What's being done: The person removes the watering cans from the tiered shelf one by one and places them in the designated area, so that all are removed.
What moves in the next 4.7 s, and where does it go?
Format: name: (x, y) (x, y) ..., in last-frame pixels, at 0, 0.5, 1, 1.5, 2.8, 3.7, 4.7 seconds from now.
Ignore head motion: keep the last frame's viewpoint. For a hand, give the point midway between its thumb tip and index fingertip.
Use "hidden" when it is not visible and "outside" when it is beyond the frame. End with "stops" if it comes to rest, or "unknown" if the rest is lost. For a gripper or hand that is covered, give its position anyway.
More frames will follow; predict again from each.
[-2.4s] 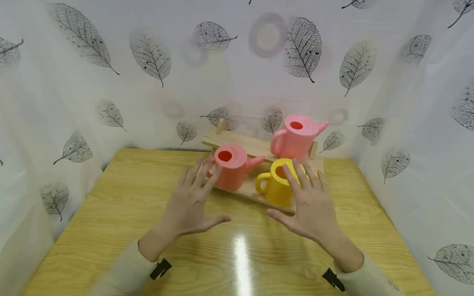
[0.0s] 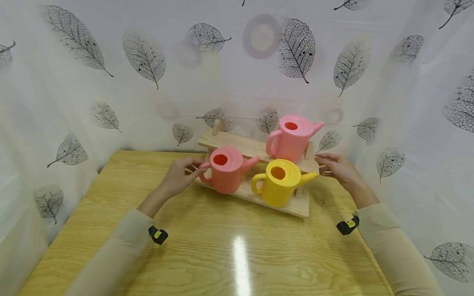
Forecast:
coral red watering can: (226, 170) (201, 175) (148, 162) (123, 159) stops
yellow watering can: (280, 183) (280, 183) (280, 183) (280, 183) (280, 183) (280, 183) (255, 192)
left hand: (205, 168) (178, 175) (125, 169) (100, 167) (141, 156) (250, 180) (234, 188)

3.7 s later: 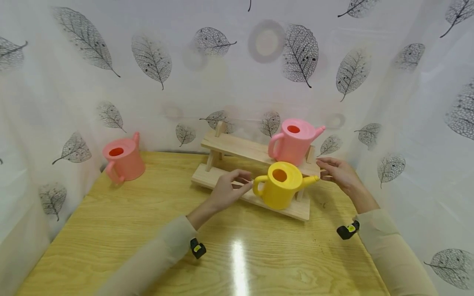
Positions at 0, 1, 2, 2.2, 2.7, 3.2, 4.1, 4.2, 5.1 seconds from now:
yellow watering can: (281, 186) (256, 193) (169, 157) (163, 157) (165, 161) stops
left hand: (252, 181) (236, 189) (148, 165) (145, 164) (151, 168) (154, 156) (260, 144) (266, 143) (276, 147)

